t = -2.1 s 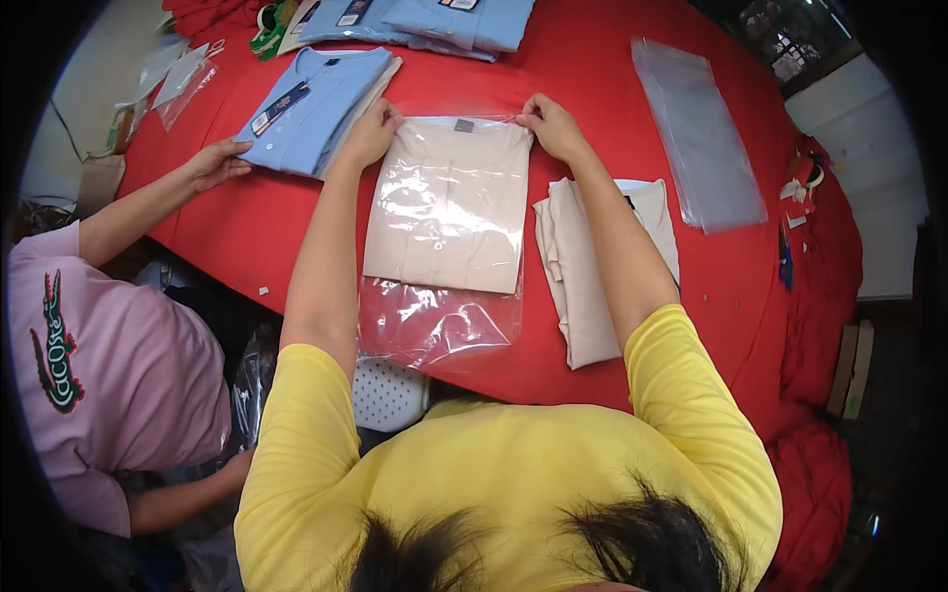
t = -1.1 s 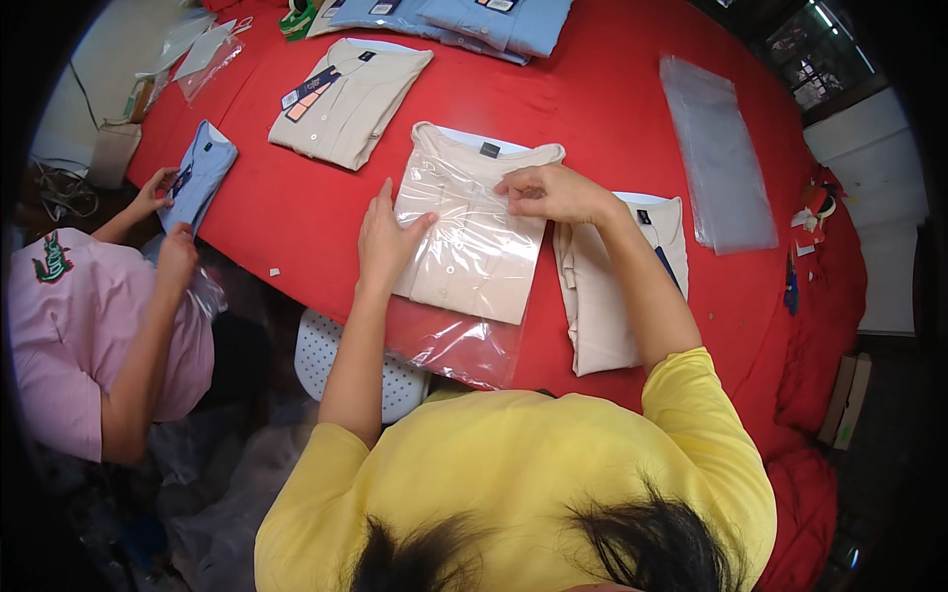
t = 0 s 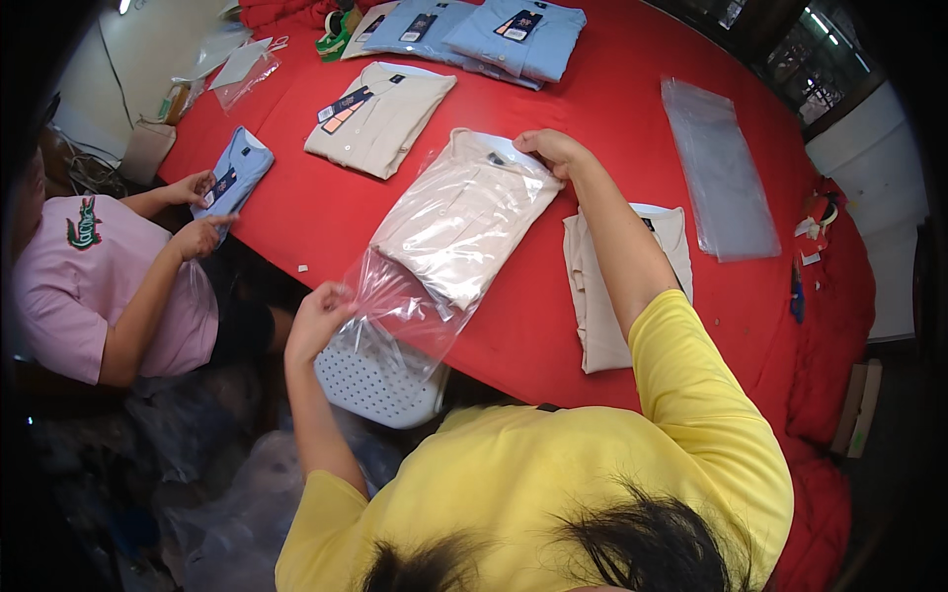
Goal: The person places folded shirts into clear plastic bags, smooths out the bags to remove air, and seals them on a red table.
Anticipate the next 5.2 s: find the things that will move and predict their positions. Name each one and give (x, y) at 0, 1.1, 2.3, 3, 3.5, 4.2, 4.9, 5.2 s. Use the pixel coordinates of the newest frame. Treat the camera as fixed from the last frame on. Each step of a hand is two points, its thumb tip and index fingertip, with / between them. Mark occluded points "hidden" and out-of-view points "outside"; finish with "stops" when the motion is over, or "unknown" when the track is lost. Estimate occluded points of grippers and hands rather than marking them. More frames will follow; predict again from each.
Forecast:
folded beige shirt without tag: (468, 216) (406, 254) (377, 264) stops
clear plastic bag: (437, 266) (374, 362) (562, 383) (610, 421) (588, 397) (624, 365) (620, 333) (608, 315)
white cardboard sheet: (507, 149) (445, 178) (812, 327) stops
left hand: (352, 307)/(349, 297) (311, 349)/(310, 347) (536, 362)/(547, 338) (564, 407)/(561, 402) (577, 318)/(566, 312) (572, 289)/(568, 268) (555, 262)/(549, 255) (559, 203)/(552, 206)
right hand: (512, 143)/(508, 149) (458, 203)/(458, 196) (789, 336)/(780, 335) (680, 397)/(678, 393) (673, 346)/(679, 344) (676, 276)/(678, 272) (652, 240)/(654, 234) (655, 207)/(653, 207)

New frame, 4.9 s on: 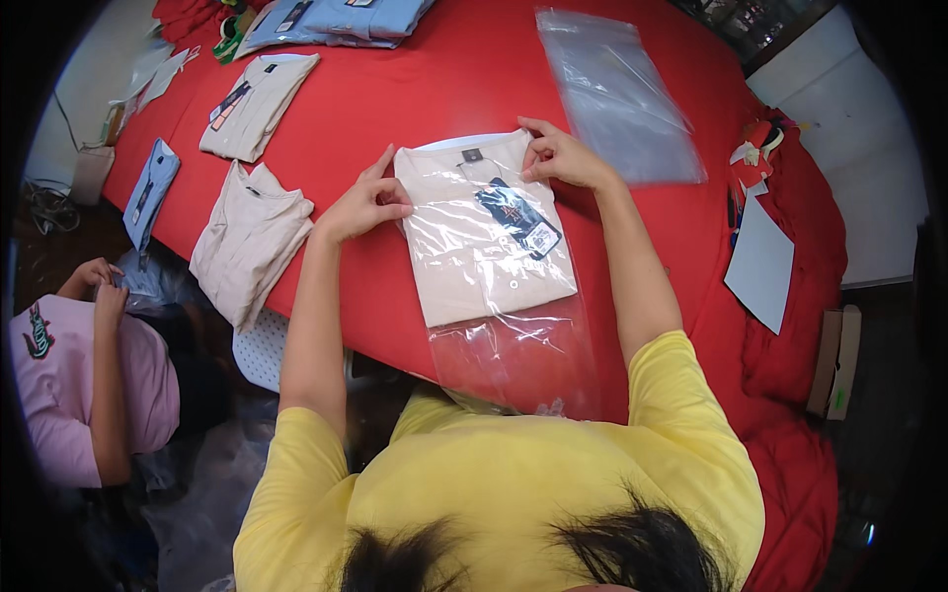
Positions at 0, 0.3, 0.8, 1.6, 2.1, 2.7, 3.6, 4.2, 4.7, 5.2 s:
clear plastic bag: (496, 281) (480, 262) (417, 203) (490, 192) (489, 164) (472, 168) (482, 191) (479, 184) (474, 187) (483, 193)
folded beige shirt with navy tag: (483, 226) (476, 238) (423, 202) (473, 166) (485, 143) (475, 166) stops
left hand: (405, 212)/(400, 206) (407, 152)/(403, 157) (538, 216)/(518, 205) (484, 229)/(488, 206) (442, 228)/(422, 195) (435, 248)/(452, 233) (432, 257)/(465, 239) (444, 265)/(471, 260) (444, 270)/(473, 266) (446, 269)/(479, 259)
right hand: (525, 175)/(527, 168) (523, 138)/(524, 140) (543, 243)/(531, 243) (514, 222)/(530, 196) (520, 216)/(487, 194) (425, 125)/(445, 88) (463, 307)/(462, 297) (520, 241)/(534, 229) (491, 158)/(498, 180) (569, 222)/(572, 213)

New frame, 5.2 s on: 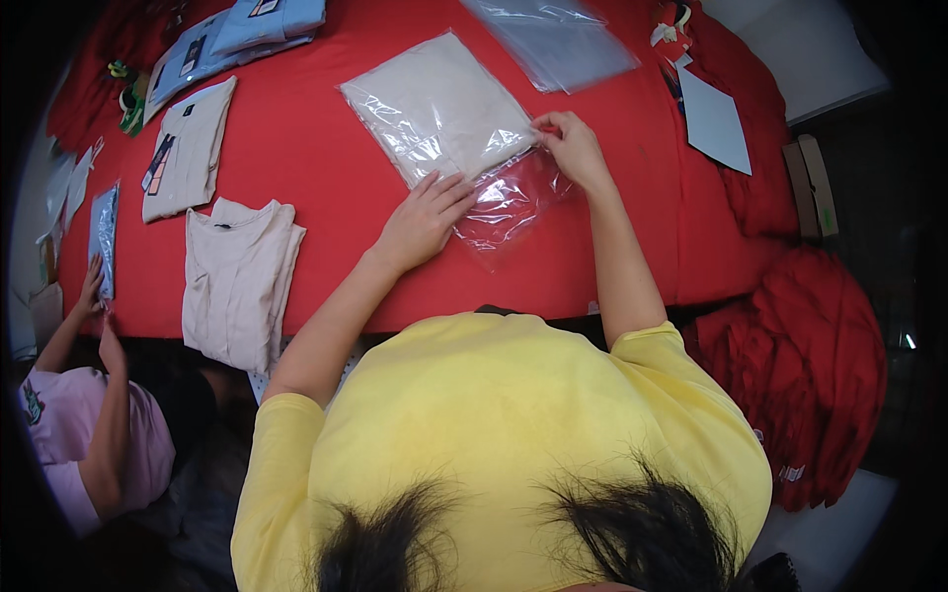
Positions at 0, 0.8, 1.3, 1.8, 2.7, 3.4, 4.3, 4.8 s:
clear plastic bag: (456, 136) (474, 139) (473, 142) (462, 145) (477, 153) (455, 142) (446, 145) (450, 150)
folded beige shirt with navy tag: (440, 111) (440, 111) (440, 111) (440, 111) (440, 111) (456, 142) (446, 145) (450, 150)
left hand: (448, 218)/(478, 195) (449, 209)/(478, 198) (448, 210)/(479, 195) (468, 234)/(489, 202) (455, 223)/(471, 214) (398, 173)/(395, 182) (398, 104)/(378, 103) (452, 107)/(461, 95)
right hand: (542, 136)/(541, 128) (595, 214)/(592, 198) (576, 244)/(575, 237) (407, 116)/(411, 68) (572, 214)/(566, 197) (529, 128)/(527, 134) (467, 140)/(487, 92) (405, 209)/(405, 143)

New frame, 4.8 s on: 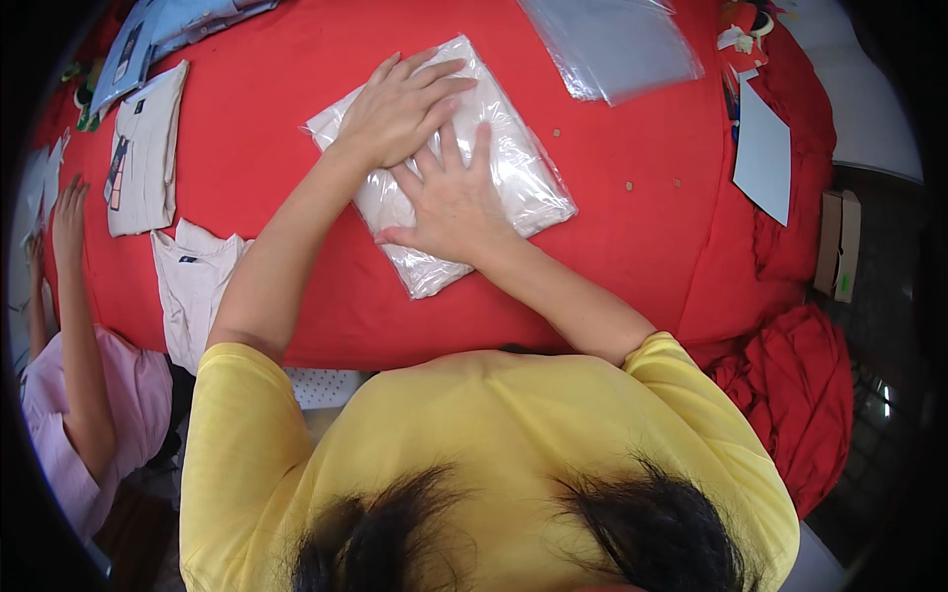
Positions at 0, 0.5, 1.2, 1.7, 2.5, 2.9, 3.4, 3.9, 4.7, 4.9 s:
clear plastic bag: (441, 166) (440, 161) (424, 202) (470, 183) (367, 200) (88, 199) (98, 69) (74, 105) stops
folded beige shirt with navy tag: (441, 166) (440, 165) (424, 202) (470, 183) (367, 200) (88, 199) (98, 69) (74, 105) stops
folded blue shirt with navy tag: (212, 12) (212, 12) (212, 12) (212, 12) (212, 12) (212, 12) outside (356, 65) (461, 155) (479, 141)
left hand: (449, 100)/(464, 79) (404, 236)/(414, 201) (447, 275)/(432, 225) (424, 268)/(426, 225) (342, 265)/(333, 256) (136, 205)/(134, 183) (103, 88)/(113, 92) (282, 42)/(298, 32) (373, 54)/(368, 38) (454, 20)/(450, 6)
right hand: (384, 234)/(386, 149) (449, 222)/(431, 191) (481, 151)/(507, 115) (528, 97)/(498, 108) (459, 144)/(449, 101) (269, 70)/(280, 40) outside (484, 100)/(428, 103) (499, 31)/(502, 22) (571, 30)/(582, 31)

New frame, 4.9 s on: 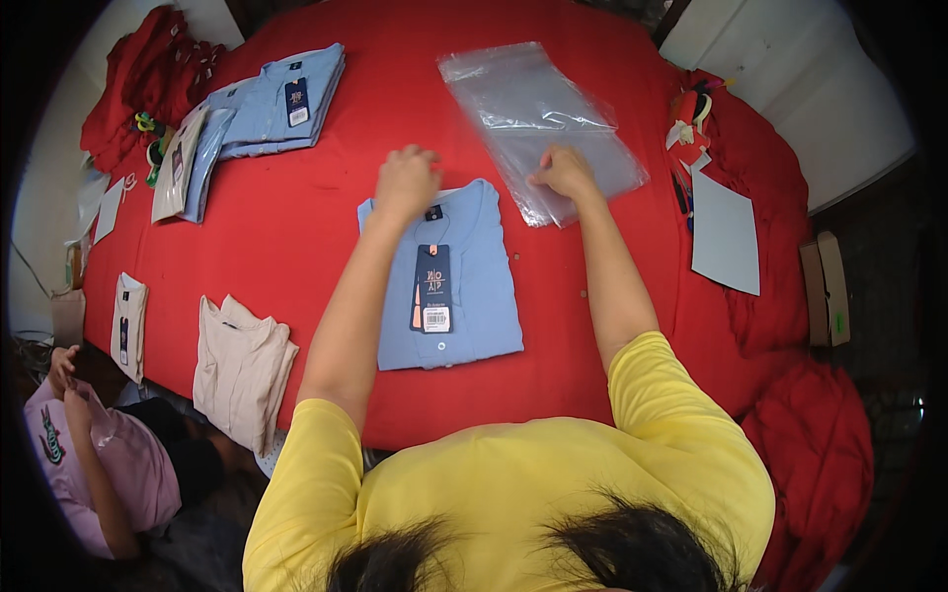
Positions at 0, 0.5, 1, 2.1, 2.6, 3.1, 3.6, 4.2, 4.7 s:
clear plastic bag: (558, 152) (560, 165) (570, 162) (568, 116) (581, 32) (713, 21) (665, 244) (576, 357) (399, 505)
left hand: (440, 174)/(438, 162) (531, 121)/(519, 121) (517, 154)/(494, 119) (496, 107)/(484, 87) (505, 112)/(490, 85) (507, 104)/(484, 84) (636, 176)/(605, 141) (535, 321)/(545, 302) (349, 492)/(340, 477)
right hand: (536, 172)/(545, 171) (559, 130)/(561, 133) (566, 121)/(564, 112) (585, 73)/(580, 70) outside (774, 4)/(774, 7) (639, 344)/(618, 310) (595, 245)/(594, 230) (457, 431)/(445, 427)

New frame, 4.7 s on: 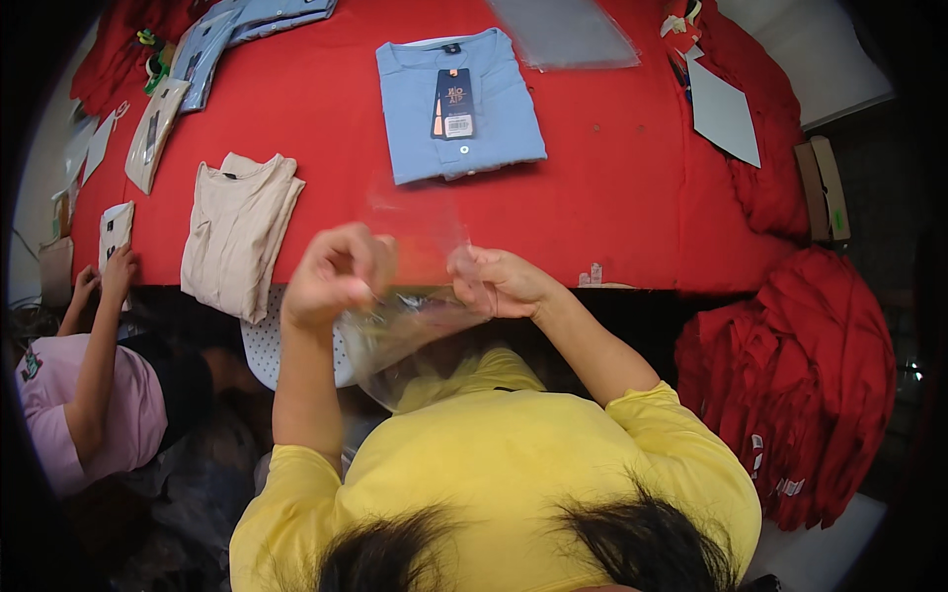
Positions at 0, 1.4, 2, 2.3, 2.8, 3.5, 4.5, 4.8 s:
folded blue shirt with navy tag: (458, 107) (458, 107) (454, 106) (450, 135) (418, 123) (475, 14) (375, 71) (375, 71)
clear plastic bag: (418, 311) (481, 193) (468, 171) (447, 145) (417, 136) (476, 41) (418, 125) (418, 119)
left hand: (357, 284)/(346, 275) (393, 127)/(387, 121) (382, 99)/(380, 87) (375, 61)/(375, 66) (540, 129)/(514, 118) (559, 166)/(573, 109) (413, 209)/(417, 185) (395, 202)/(398, 192)
right hand: (473, 253)/(459, 252) (516, 82)/(516, 80) (493, 53)/(488, 52) (486, 44)/(486, 46) (540, 178)/(518, 158) (502, 86)/(493, 70) (362, 82)/(368, 49) (412, 127)/(415, 88)

